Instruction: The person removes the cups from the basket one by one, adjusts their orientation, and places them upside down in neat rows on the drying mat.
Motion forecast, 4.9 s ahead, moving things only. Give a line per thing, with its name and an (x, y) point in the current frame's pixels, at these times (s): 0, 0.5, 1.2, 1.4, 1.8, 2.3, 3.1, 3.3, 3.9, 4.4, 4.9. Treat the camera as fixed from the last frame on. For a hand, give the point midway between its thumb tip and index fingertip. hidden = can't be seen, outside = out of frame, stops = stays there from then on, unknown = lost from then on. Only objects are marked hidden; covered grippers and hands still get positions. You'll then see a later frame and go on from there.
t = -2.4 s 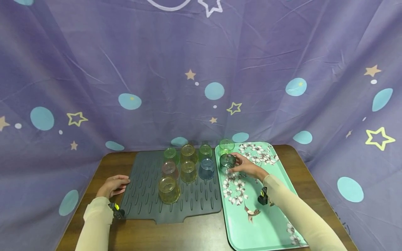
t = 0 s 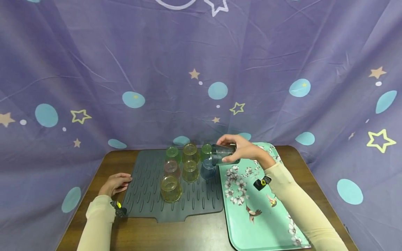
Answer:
dark gray glass cup: (223, 154) (206, 167) (193, 183) (193, 185) stops
right hand: (215, 153) (199, 169) (189, 186) (188, 187) (187, 189) (187, 191) (184, 191) (184, 191) (205, 146) (235, 134) (234, 141)

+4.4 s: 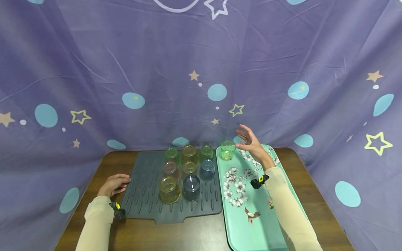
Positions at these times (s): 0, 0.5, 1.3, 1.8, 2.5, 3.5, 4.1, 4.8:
light green glass cup: (227, 150) (227, 150) (228, 150) (229, 150) (231, 142) (227, 138) (222, 148) (210, 171)
right hand: (234, 135) (233, 142) (224, 146) (226, 147) (227, 140) (219, 138) (214, 150) (205, 174)

